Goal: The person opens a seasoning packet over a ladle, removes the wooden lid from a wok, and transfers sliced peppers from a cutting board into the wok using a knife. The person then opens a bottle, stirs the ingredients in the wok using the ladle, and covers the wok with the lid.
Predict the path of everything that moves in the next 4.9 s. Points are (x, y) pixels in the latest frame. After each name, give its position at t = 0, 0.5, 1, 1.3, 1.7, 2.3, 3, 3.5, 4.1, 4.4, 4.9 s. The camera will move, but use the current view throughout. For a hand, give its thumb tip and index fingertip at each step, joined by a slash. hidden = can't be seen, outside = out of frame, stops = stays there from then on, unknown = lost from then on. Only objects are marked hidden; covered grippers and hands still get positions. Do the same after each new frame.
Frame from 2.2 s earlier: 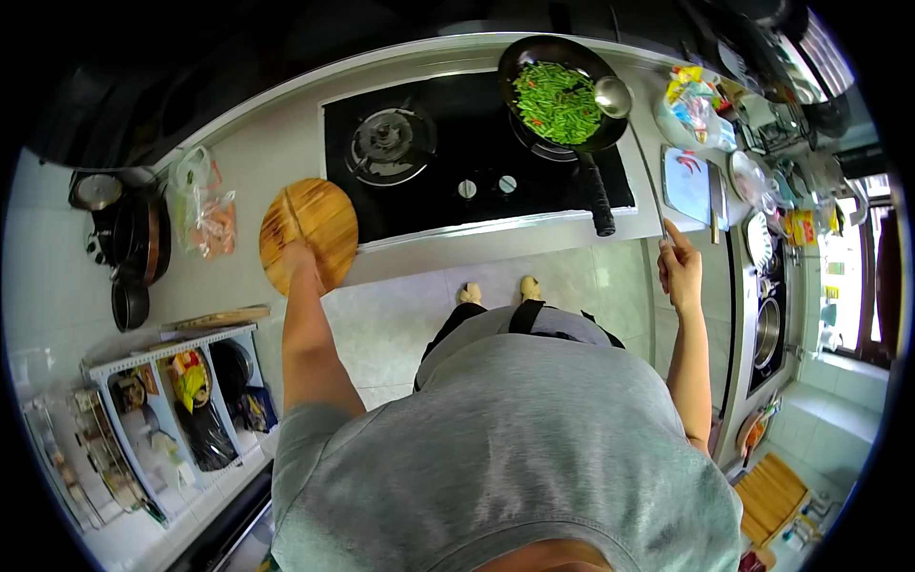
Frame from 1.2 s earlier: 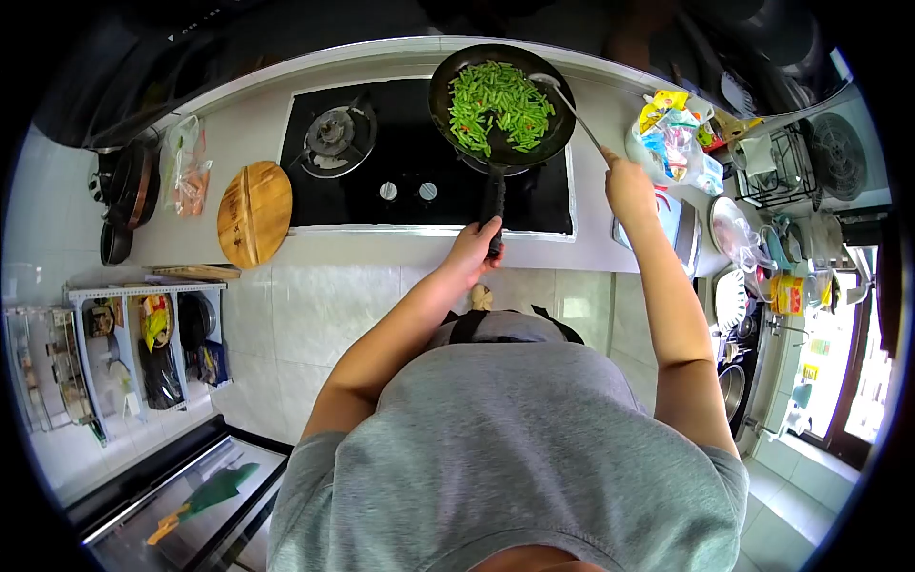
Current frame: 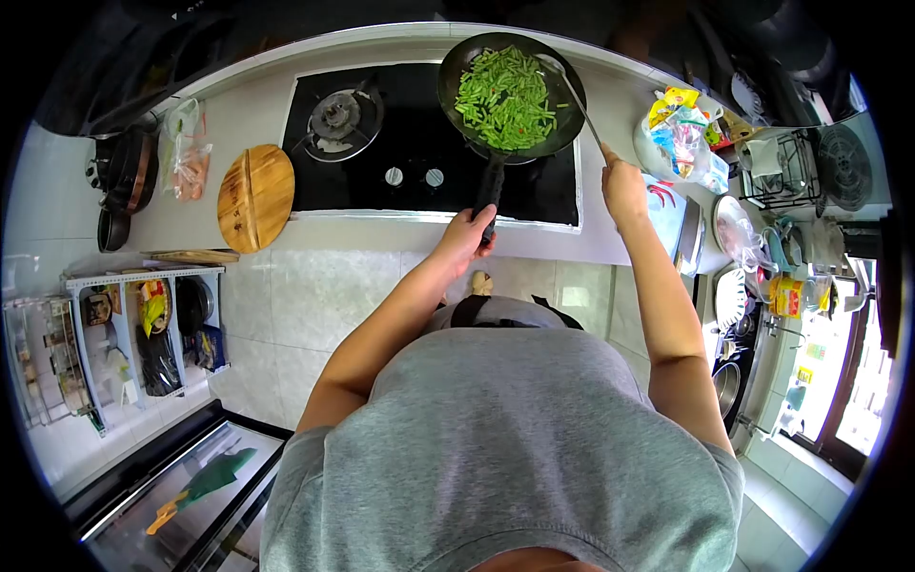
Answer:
long metal ladle: (586, 120) (548, 116) (571, 126) (563, 158) (545, 132) (580, 133) (581, 136) (579, 123) (537, 131) (570, 116) (588, 154)
right hand: (610, 171)/(605, 147) (599, 162)/(587, 140) (614, 180)/(603, 156) (599, 221)/(595, 195) (590, 190)/(582, 168) (601, 193)/(597, 167) (649, 175)/(625, 151) (605, 181)/(602, 156) (559, 184)/(556, 165) (586, 151)/(582, 132) (669, 207)/(644, 180)

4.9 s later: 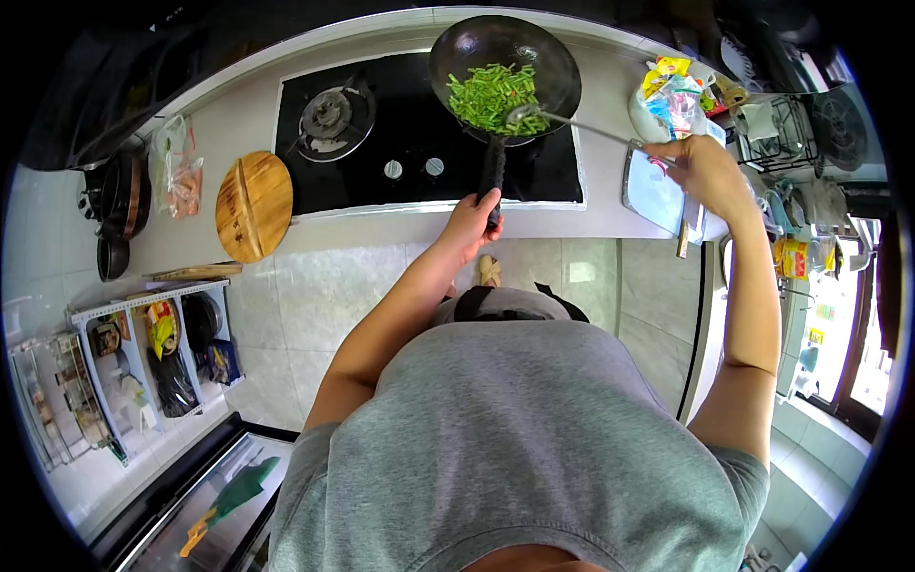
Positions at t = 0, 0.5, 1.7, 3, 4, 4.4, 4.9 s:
long metal ladle: (592, 130) (561, 120) (562, 110) (572, 132) (577, 108) (575, 124) (568, 134)
right hand: (677, 177)/(650, 152) (593, 158)/(577, 136) (586, 157)/(581, 134) (603, 188)/(600, 163) (659, 139)/(631, 118) (635, 158)/(618, 136) (619, 190)/(606, 162)

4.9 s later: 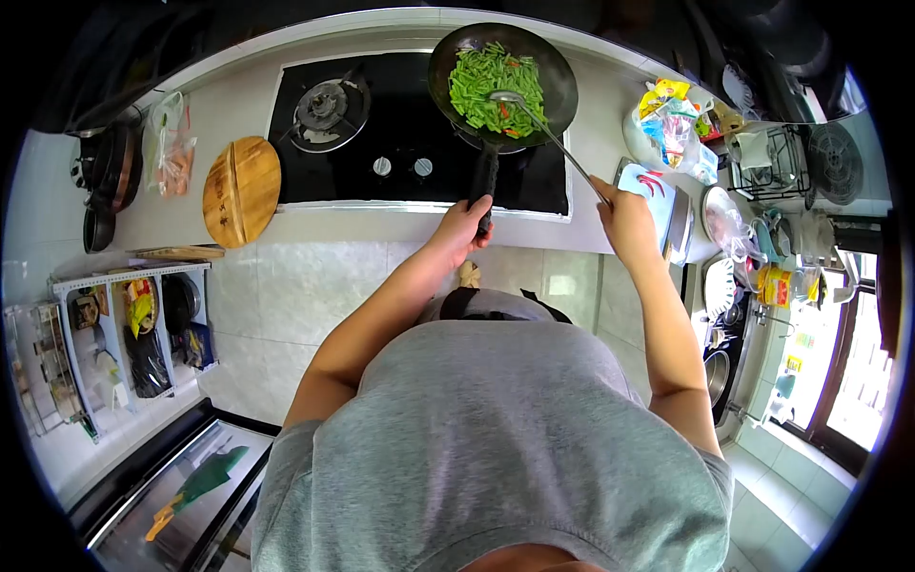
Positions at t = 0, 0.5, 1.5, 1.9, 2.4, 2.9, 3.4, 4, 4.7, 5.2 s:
long metal ladle: (559, 146) (575, 110) (567, 140) (562, 158) (546, 121) (564, 121) (563, 117) (569, 112) (531, 90) (620, 123)
right hand: (605, 206)/(593, 177) (607, 158)/(599, 136) (629, 181)/(615, 160) (609, 216)/(601, 190) (577, 175)/(572, 159) (632, 161)/(615, 140) (616, 167)/(603, 146) (581, 150)/(580, 130) (579, 129)/(565, 110) (694, 154)/(671, 131)

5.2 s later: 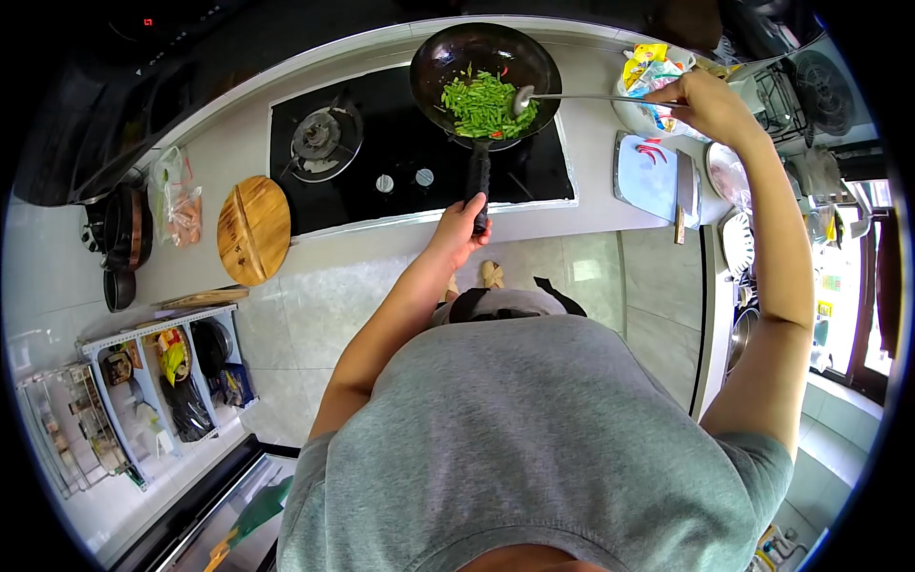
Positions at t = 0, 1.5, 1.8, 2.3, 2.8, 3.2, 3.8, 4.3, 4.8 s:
round wooden lid: (253, 230) (253, 230) (253, 230) (244, 233) (247, 231) (212, 234) (242, 197) (321, 117) (468, 66)
long metal ladle: (600, 97) (538, 109) (556, 138) (527, 140) (523, 146) (525, 141) (542, 139) (557, 141) (612, 177)
left hand: (482, 195)/(485, 209) (496, 199)/(501, 211) (499, 205)/(503, 215) (266, 235)/(256, 241) (247, 240)/(243, 246) (211, 251)/(211, 256) (238, 223)/(240, 230) (301, 137)/(294, 144) (455, 67)/(441, 64)
right hand: (680, 113)/(652, 94) (562, 145)/(552, 132) (604, 190)/(593, 173) (566, 216)/(567, 194) (541, 224)/(549, 207) (542, 201)/(547, 185) (581, 190)/(577, 173) (591, 196)/(582, 179) (620, 239)/(611, 221)

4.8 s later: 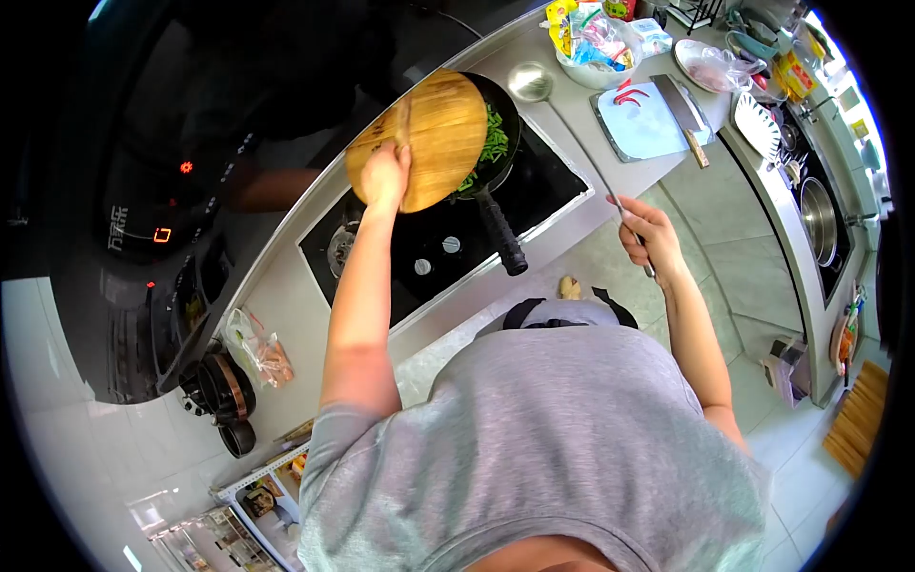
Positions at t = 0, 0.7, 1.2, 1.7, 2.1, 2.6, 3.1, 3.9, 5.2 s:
round wooden lid: (416, 140) (451, 134) stops
long metal ladle: (588, 162) (661, 196) (660, 208) (668, 297) (663, 370) (693, 352) (765, 300) (760, 265) (676, 138)
left hand: (406, 148)/(394, 152) (445, 144)/(434, 147) (452, 135)/(442, 127) (472, 297)/(479, 292) (486, 298)/(496, 291) (494, 274)/(511, 281) (499, 253)/(512, 255) (495, 256)/(511, 259) (501, 261)/(508, 260)
right hand: (627, 216)/(611, 202) (681, 270)/(670, 255) (674, 285)/(664, 265) (646, 336)/(646, 316) (628, 401)/(634, 381) (657, 390)/(662, 365) (735, 348)/(735, 325) (744, 320)/(740, 296) (671, 178)/(667, 166)

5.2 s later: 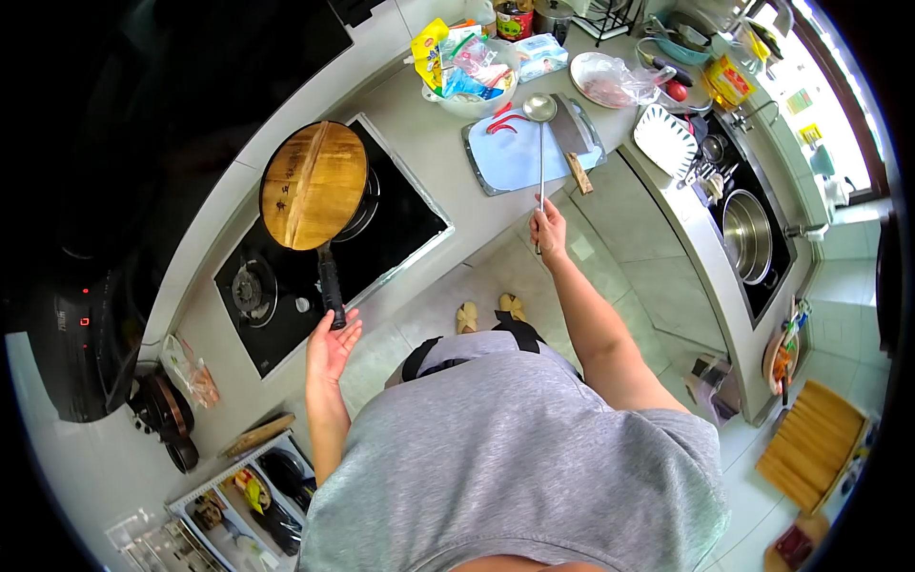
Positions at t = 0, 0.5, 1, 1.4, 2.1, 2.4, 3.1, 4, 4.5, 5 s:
long metal ladle: (542, 167) (534, 189) (513, 163) (522, 142) stops
left hand: (330, 313)/(343, 310) (334, 313)/(339, 314) (333, 313)/(340, 313) (333, 315)/(340, 314) (326, 314)/(340, 311) (324, 309)/(340, 308) (338, 301)/(355, 304) (342, 309)/(357, 307) (337, 316)/(350, 311) (324, 338)/(336, 332)
right hand: (535, 211)/(534, 197) (561, 241)/(553, 228) (560, 205)/(552, 188) (577, 159)/(576, 152) (585, 183)/(578, 164) (574, 211)/(566, 193) (539, 226)/(527, 210) (543, 237)/(531, 223) (592, 160)/(588, 148) (595, 166)/(601, 153)

